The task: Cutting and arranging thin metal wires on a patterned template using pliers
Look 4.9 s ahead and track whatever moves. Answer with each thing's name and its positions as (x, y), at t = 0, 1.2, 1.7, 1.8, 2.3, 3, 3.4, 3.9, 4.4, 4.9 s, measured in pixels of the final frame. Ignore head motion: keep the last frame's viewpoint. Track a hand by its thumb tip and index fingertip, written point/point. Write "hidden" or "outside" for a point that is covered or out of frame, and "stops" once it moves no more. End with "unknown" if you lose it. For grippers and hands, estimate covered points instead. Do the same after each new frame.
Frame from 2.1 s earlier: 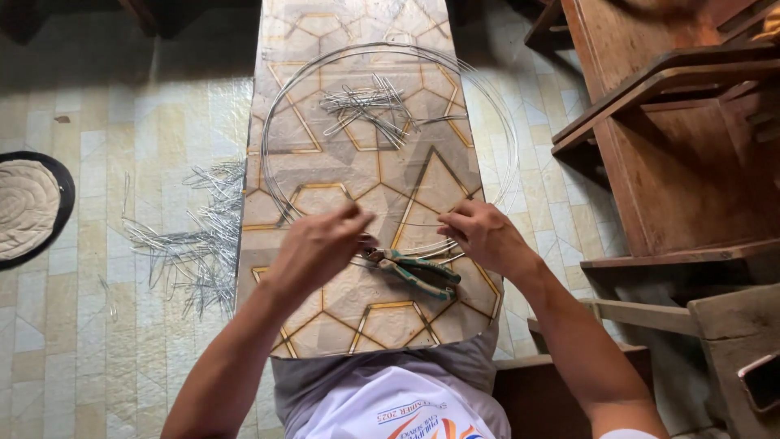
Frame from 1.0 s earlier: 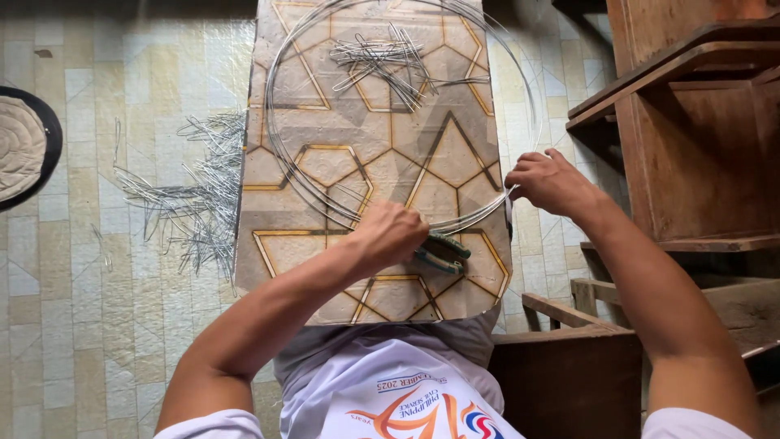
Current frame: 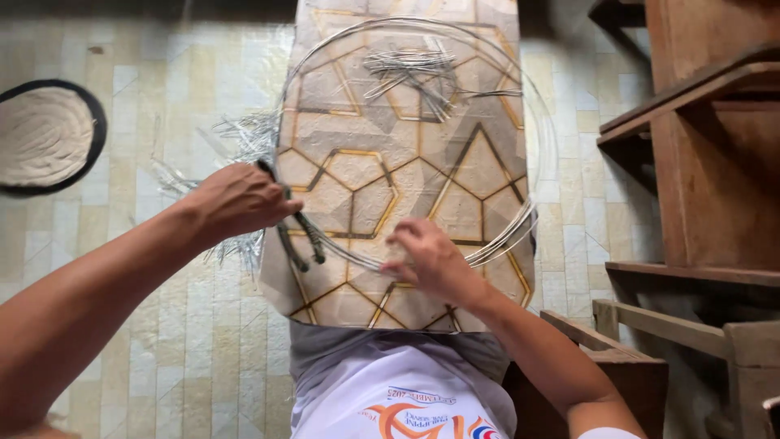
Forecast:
green-handled cutting pliers: (288, 219) (403, 175) stops
left hand: (279, 205)/(268, 212) (310, 198)/(314, 202) (251, 105)/(262, 89) (291, 131)/(298, 116) (320, 158)/(329, 143) (325, 164)/(338, 156) (325, 161)/(337, 156) (315, 157)/(325, 153) stops
right hand: (381, 267)/(388, 244) (377, 243)/(355, 222) (370, 224)/(364, 212) (378, 217)/(370, 204) (376, 217)/(373, 208) (380, 214)/(374, 209) (377, 213)/(374, 206) (390, 223)/(382, 210) (390, 218)/(384, 216) (392, 212)/(384, 212)

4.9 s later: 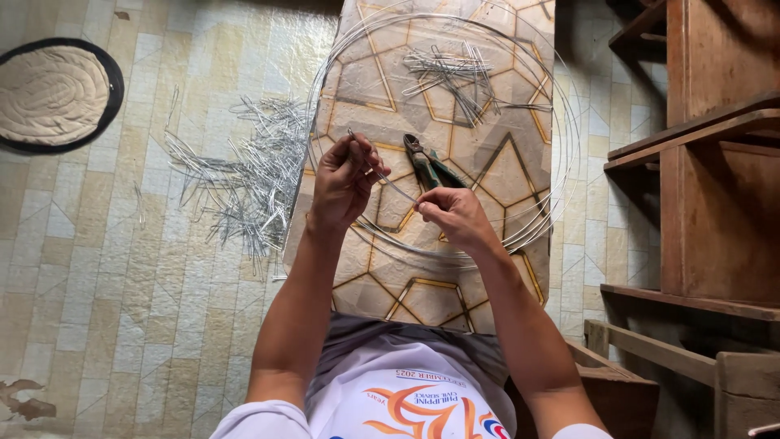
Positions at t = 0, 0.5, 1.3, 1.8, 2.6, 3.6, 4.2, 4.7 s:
large coil of thin wire: (441, 137) (441, 137) (461, 123) (462, 119) (452, 119) (459, 126) (457, 121) (458, 119)
small bunch of cut wires: (381, 173) (420, 193) (417, 142) (415, 111) stops
left hand: (356, 144)/(365, 146) (423, 199)/(432, 204) (441, 66)/(465, 51) (425, 142)/(429, 133) (429, 193)/(433, 189) (426, 197)/(433, 198) (429, 201)/(435, 200) (434, 209)/(438, 207)
right hand: (421, 207)/(413, 206) (418, 207)/(416, 214) (411, 223)/(409, 230) (415, 220)/(410, 219) (441, 197)/(457, 172) (435, 191)/(439, 187) (442, 201)/(439, 193) (444, 211)/(442, 203)

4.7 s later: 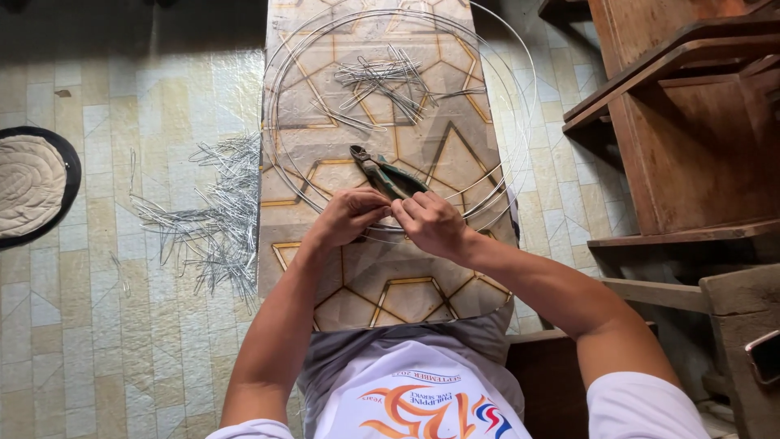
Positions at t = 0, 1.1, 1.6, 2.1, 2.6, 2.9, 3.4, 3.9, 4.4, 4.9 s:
green-handled cutting pliers: (385, 174) (385, 174) (385, 174) (385, 174) (385, 174) (385, 174) (385, 174) (385, 174) (385, 174) (392, 158)
large coil of thin wire: (395, 122) (418, 170) (414, 161) (393, 149) (397, 147) (392, 140) (393, 136) (388, 135) stops
left hand: (390, 212)/(394, 209) (351, 250)/(359, 245) (356, 259)/(355, 262) (351, 245)/(352, 242) (376, 219)/(375, 219) (377, 224)/(384, 223) (374, 236)/(381, 234) (376, 229)/(376, 231) (388, 228)/(385, 231) (388, 221)/(382, 226)
right hand: (401, 211)/(397, 205) (375, 265)/(381, 265) (487, 245)/(530, 212) (531, 216)/(552, 203) (413, 228)/(408, 223) (419, 224)/(405, 214) (417, 224)/(400, 227) (421, 225)/(411, 214) (408, 230)/(400, 215) (399, 180)/(409, 176)

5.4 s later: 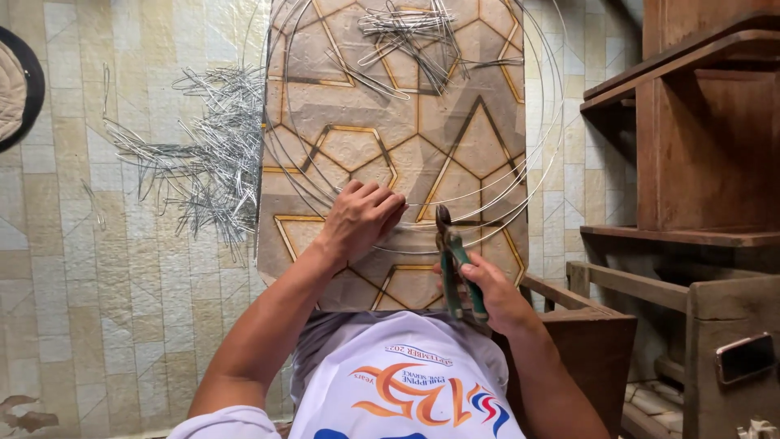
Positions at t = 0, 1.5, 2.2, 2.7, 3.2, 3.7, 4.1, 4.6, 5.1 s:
green-handled cutting pliers: (455, 261) (451, 250) (453, 244) (454, 249) (449, 243) (448, 241) (449, 249) (450, 250) (444, 242)
large coil of thin wire: (412, 107) (417, 107) (423, 121) (426, 113) (424, 107) (421, 107) (412, 104) stops
left hand: (402, 202)/(399, 205) (407, 209)/(400, 212) (409, 212)/(405, 211) (465, 206)/(449, 204) (454, 203)/(443, 205) (449, 201)/(444, 203) (445, 201)/(440, 209) stops
right hand: (460, 266)/(446, 264) (443, 257)/(444, 265) (434, 268)/(446, 267) (431, 262)/(448, 267) (428, 260)/(439, 256) (429, 255)/(436, 253) (443, 252)/(438, 236) (446, 251)/(439, 249) (420, 263)/(427, 249)

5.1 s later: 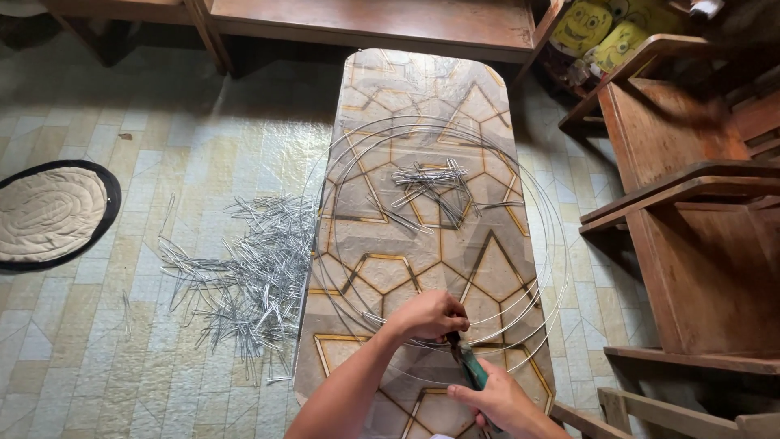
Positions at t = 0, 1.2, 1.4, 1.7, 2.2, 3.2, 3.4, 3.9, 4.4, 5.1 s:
large coil of thin wire: (434, 239) (433, 239) (436, 241) (434, 241) (436, 241) (443, 234) (450, 231) stops
small bunch of cut wires: (406, 222) (406, 222) (406, 222) (406, 222) (406, 222) (418, 250) (414, 259) (441, 289) stops
left hand: (466, 325)/(459, 331) (462, 320)/(457, 326) (463, 322)/(457, 327) (469, 321)/(459, 326) (482, 247)/(481, 248) (399, 235)/(405, 232) (378, 245)/(383, 246) (423, 283)/(425, 271) stops
right hand: (448, 387)/(452, 372) (471, 393)/(483, 367) (486, 364)/(491, 343) (486, 318)/(486, 313) (483, 324)/(485, 319) (477, 318)/(481, 318) (473, 305)/(477, 308) (464, 299)/(465, 293) stops

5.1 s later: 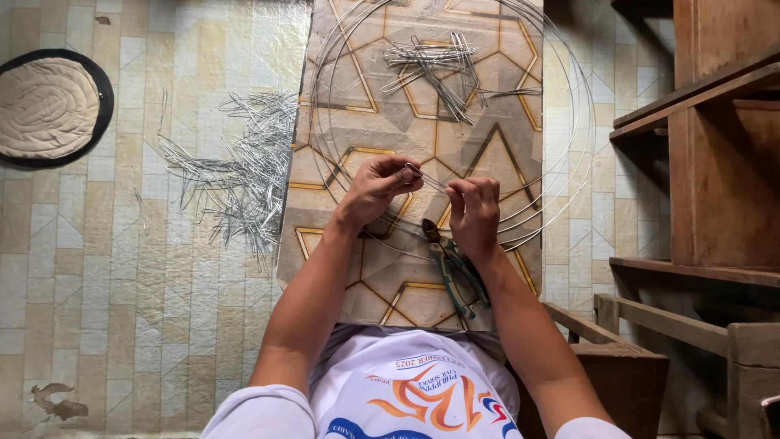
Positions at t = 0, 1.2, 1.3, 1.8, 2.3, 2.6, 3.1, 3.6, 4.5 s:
small bunch of cut wires: (429, 179) (422, 176) (422, 176) (407, 178) (406, 174) (406, 173) (404, 173) (398, 173) (404, 175)
left hand: (410, 172)/(415, 162) (390, 158)/(395, 152) (392, 159)/(398, 153) (431, 197)/(434, 185) (440, 197)/(438, 186) (432, 190)/(430, 181) (441, 199)/(440, 186) (436, 194)/(435, 188) (435, 195)/(434, 188)
right hand: (448, 190)/(451, 184) (451, 192)/(448, 188) (452, 194)/(449, 191) (441, 195)/(437, 193) (439, 191)/(434, 187) (438, 194)/(443, 180) (440, 190)/(441, 190) stops

